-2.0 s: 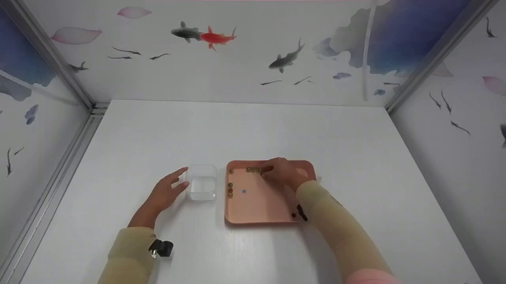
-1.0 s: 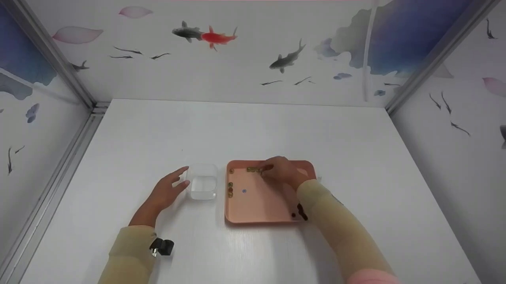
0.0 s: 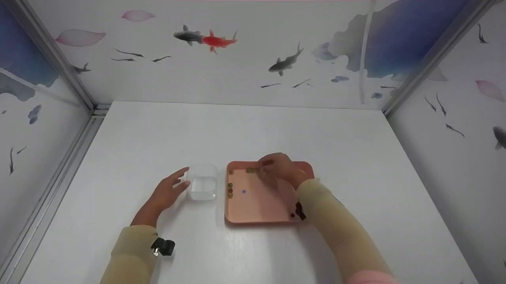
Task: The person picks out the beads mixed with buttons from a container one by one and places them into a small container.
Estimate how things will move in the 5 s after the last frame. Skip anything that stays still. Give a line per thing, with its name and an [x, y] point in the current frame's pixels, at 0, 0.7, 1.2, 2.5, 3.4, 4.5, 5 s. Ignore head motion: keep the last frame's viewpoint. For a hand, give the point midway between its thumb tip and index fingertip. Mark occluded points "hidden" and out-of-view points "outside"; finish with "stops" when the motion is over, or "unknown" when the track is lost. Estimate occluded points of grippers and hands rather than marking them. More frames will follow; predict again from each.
green glass bead: [260, 166] [256, 163] [251, 161] [232, 166] [221, 164] [207, 169] [202, 173]
right hand: [264, 166] [258, 163] [253, 161] [235, 167] [223, 165] [210, 169] [206, 174]

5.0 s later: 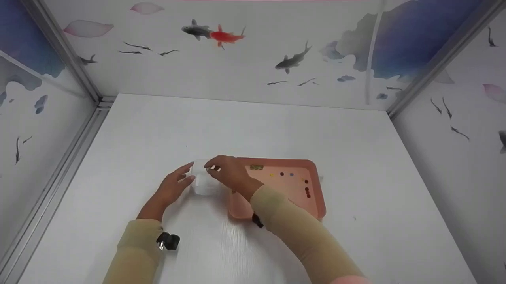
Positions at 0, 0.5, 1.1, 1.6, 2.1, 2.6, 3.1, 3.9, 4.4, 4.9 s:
green glass bead: [207, 168] [205, 172] [203, 174] [205, 183] [207, 192] stops

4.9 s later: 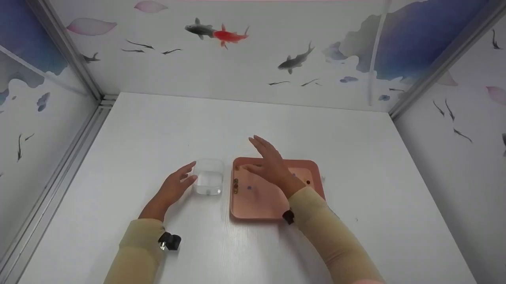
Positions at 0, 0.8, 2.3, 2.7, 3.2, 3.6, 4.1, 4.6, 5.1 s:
right hand: [251, 153] [259, 153] [266, 156] [266, 159] [265, 163] [266, 166] [265, 170] stops

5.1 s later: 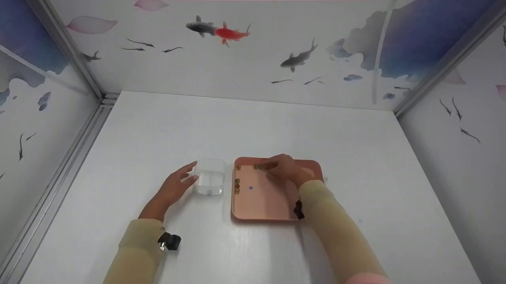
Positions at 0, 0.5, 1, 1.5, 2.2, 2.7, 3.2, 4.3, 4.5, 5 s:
green glass bead: [265, 167] [265, 167] [265, 167] [265, 166] [264, 164] [264, 160] [262, 159] [253, 157] [249, 158] [241, 160]
right hand: [269, 170] [271, 168] [273, 168] [270, 169] [267, 164] [266, 161] [264, 158] [254, 157] [250, 159] [243, 161]

